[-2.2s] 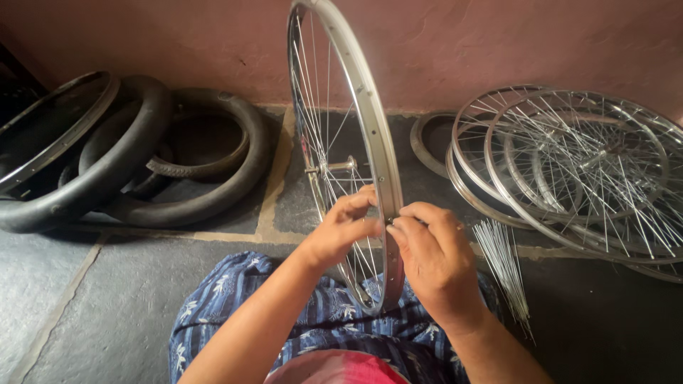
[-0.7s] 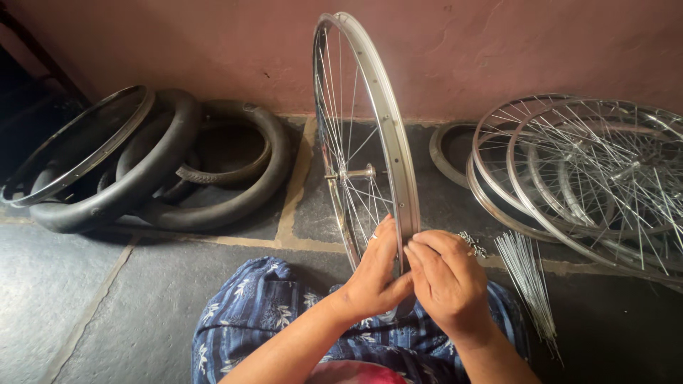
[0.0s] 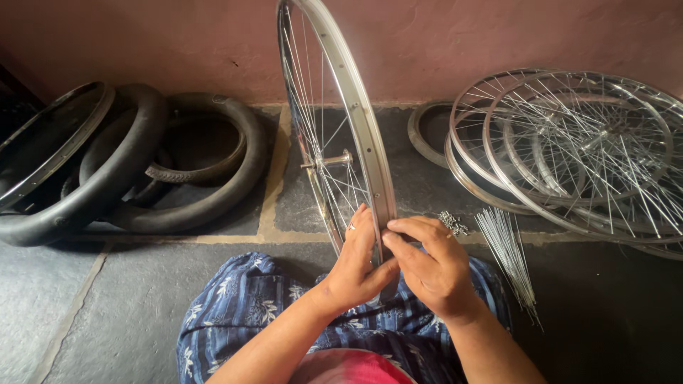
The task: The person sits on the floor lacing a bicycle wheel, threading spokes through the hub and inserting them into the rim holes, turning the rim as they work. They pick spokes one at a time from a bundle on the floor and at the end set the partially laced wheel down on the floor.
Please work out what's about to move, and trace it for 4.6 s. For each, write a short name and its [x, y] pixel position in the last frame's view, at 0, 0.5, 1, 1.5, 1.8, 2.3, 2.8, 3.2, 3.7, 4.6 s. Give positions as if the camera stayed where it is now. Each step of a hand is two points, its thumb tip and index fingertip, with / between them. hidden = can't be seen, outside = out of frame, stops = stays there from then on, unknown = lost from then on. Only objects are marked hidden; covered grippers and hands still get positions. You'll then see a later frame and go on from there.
left hand: [399, 263]/[387, 213] [402, 269]/[396, 218] [412, 269]/[397, 216] [409, 269]/[400, 217] [412, 269]/[399, 217] [410, 268]/[400, 216] [417, 267]/[399, 220] [413, 266]/[398, 213] [414, 268]/[400, 217] [405, 262]/[396, 216]
right hand: [398, 249]/[388, 234] [399, 250]/[394, 239] [400, 241]/[405, 241] [402, 242]/[406, 238] [401, 245]/[408, 234] [402, 245]/[403, 237] [406, 242]/[408, 235] [402, 244]/[406, 232] [403, 243]/[409, 231] [403, 237]/[403, 232]

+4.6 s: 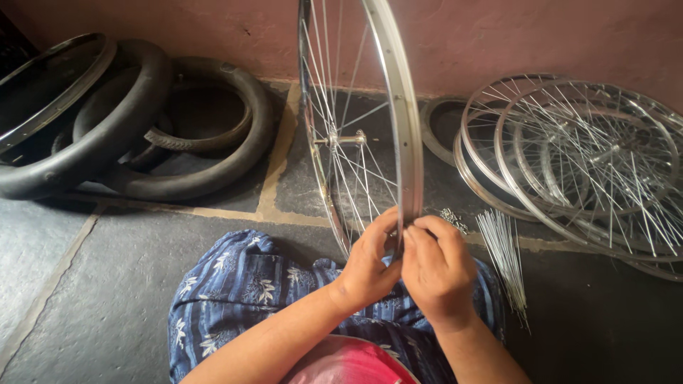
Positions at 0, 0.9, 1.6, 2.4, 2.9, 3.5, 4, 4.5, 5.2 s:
partially laced silver bicycle wheel: [354, 139] [352, 138] [351, 137] [349, 136] [351, 136] [347, 138] [341, 137] [341, 140] [343, 150]
left hand: [406, 256]/[403, 209] [400, 254]/[395, 207] [401, 256]/[395, 212] [397, 254]/[393, 211] [396, 257]/[392, 216] [385, 260]/[378, 220] [379, 262]/[374, 220] [380, 263]/[373, 226] [370, 244]/[360, 213]
right hand: [410, 230]/[411, 226] [401, 232]/[406, 225] [399, 231]/[405, 227] [397, 235]/[402, 225] [394, 236]/[399, 230] [384, 243]/[388, 234] [383, 246]/[387, 234] [376, 251]/[381, 242] [376, 19]/[359, 9]

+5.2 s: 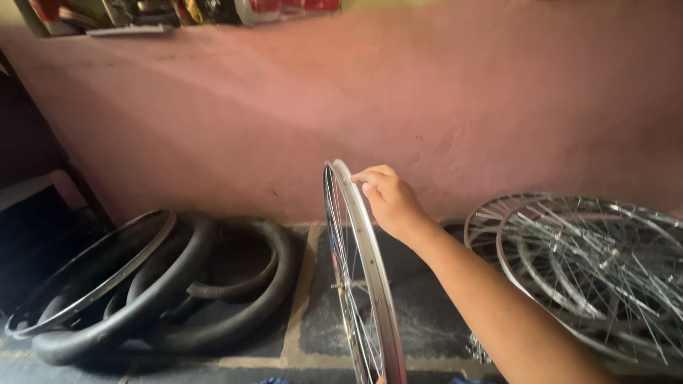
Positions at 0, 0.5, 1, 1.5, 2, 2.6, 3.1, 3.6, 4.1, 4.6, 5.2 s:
partially laced silver bicycle wheel: [357, 284] [362, 283] [359, 284] [325, 271] [320, 271] [321, 286] [303, 291] [294, 281] [301, 277] stops
single steel spoke: hidden hidden hidden hidden hidden [567, 378] [500, 329] [399, 303] stops
right hand: [368, 185]/[355, 180] [352, 180]/[351, 177] [349, 185]/[351, 182] [411, 267]/[411, 258] outside outside [487, 320]/[485, 308] [425, 306]/[413, 303] [418, 304]/[406, 301] [424, 306]/[413, 304] [425, 304]/[414, 302]

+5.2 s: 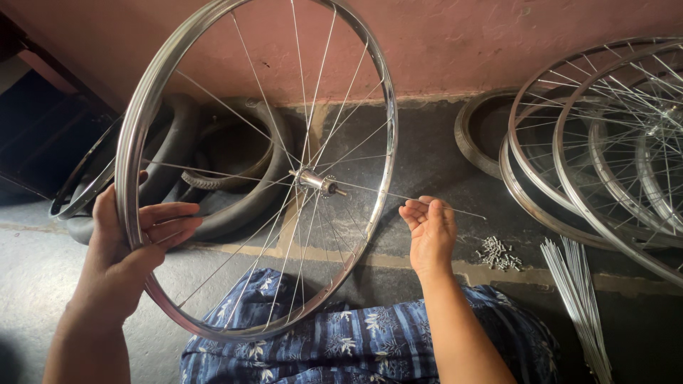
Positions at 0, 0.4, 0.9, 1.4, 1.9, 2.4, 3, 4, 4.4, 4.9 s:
partially laced silver bicycle wheel: [277, 177] [278, 180] [308, 184] [297, 184] [294, 184] [301, 183] [312, 184] [303, 182] [300, 183] [309, 186]
single steel spoke: [407, 198] [387, 201] [349, 186] [349, 189] [266, 174] [268, 145] [290, 137] [284, 192] [278, 206] [268, 213]
left hand: [157, 252]/[134, 170] [157, 264]/[136, 183] [230, 309]/[210, 238] [298, 167]/[305, 164] [223, 156]/[232, 154] [238, 98]/[223, 104] [267, 81]/[284, 79] [243, 254]/[241, 232] [244, 255]/[246, 222] [251, 280]/[253, 257]
right hand: [437, 202]/[425, 199] [410, 206]/[400, 203] [342, 191]/[357, 177] [339, 192]/[365, 169] [341, 196]/[365, 175] [333, 196]/[343, 182] [336, 197]/[345, 182] [297, 197]/[295, 190] [302, 217]/[293, 209] [291, 239]/[274, 217]

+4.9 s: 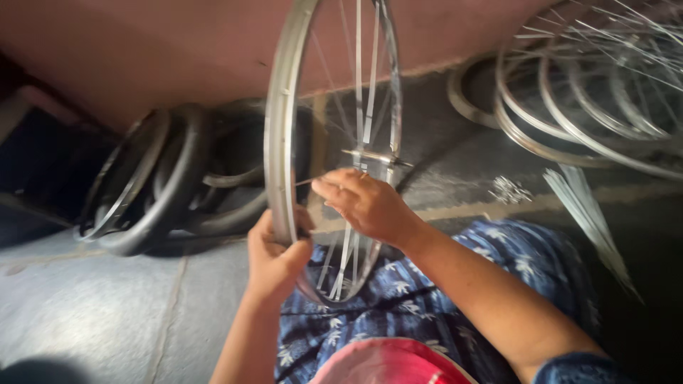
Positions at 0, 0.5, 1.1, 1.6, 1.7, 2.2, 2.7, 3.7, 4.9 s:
partially laced silver bicycle wheel: [341, 153] [329, 143] [336, 125] [347, 127] [352, 126] [372, 144] [374, 146] [373, 147] [358, 149]
single steel spoke: [312, 181] [295, 152] [302, 128] [323, 139] [328, 142] hidden hidden hidden hidden
small metal spoke nipple: hidden hidden hidden hidden hidden hidden hidden [468, 194] [413, 199]
left hand: [305, 242]/[304, 222] [266, 206]/[257, 161] [265, 152]/[266, 118] [295, 166]/[289, 149] [309, 170]/[300, 157] [429, 193]/[418, 180] [426, 201]/[431, 199] [427, 183]/[432, 183] [410, 191]/[419, 182]
right hand: [333, 201]/[318, 183] [486, 185]/[485, 182] [490, 190]/[491, 193] [471, 182]/[466, 183] [454, 172]/[450, 170] [403, 295]/[401, 289] [413, 290]/[411, 282] [477, 200]/[478, 188] [422, 211]/[414, 196]

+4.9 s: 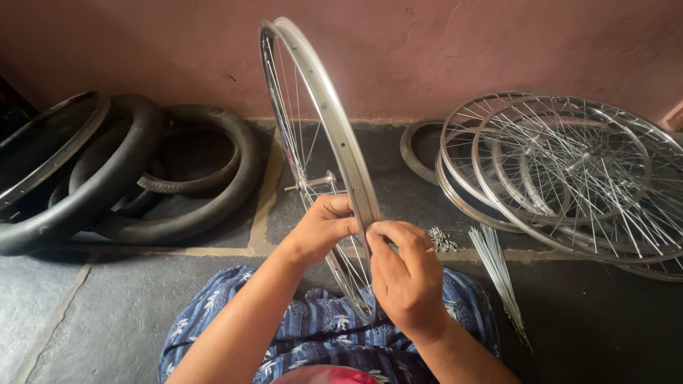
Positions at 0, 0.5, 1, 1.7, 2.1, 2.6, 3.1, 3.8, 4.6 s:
partially laced silver bicycle wheel: [322, 177] [324, 179] [326, 177] [322, 178] [322, 179] [322, 179] [325, 177] [305, 176] [306, 177]
left hand: [363, 225]/[371, 218] [374, 228]/[386, 230] [378, 229]/[388, 229] [358, 234]/[371, 228] [362, 231]/[373, 236] [363, 231]/[376, 237] [364, 228]/[377, 233] [299, 216]/[302, 196] [270, 228]/[243, 172]
right hand: [374, 244]/[370, 228] [391, 255]/[382, 237] [393, 263]/[387, 244] [356, 326]/[367, 297] [355, 325]/[366, 298] [355, 324]/[365, 299] [353, 323]/[362, 302] [327, 333]/[333, 308] [304, 322]/[309, 303]

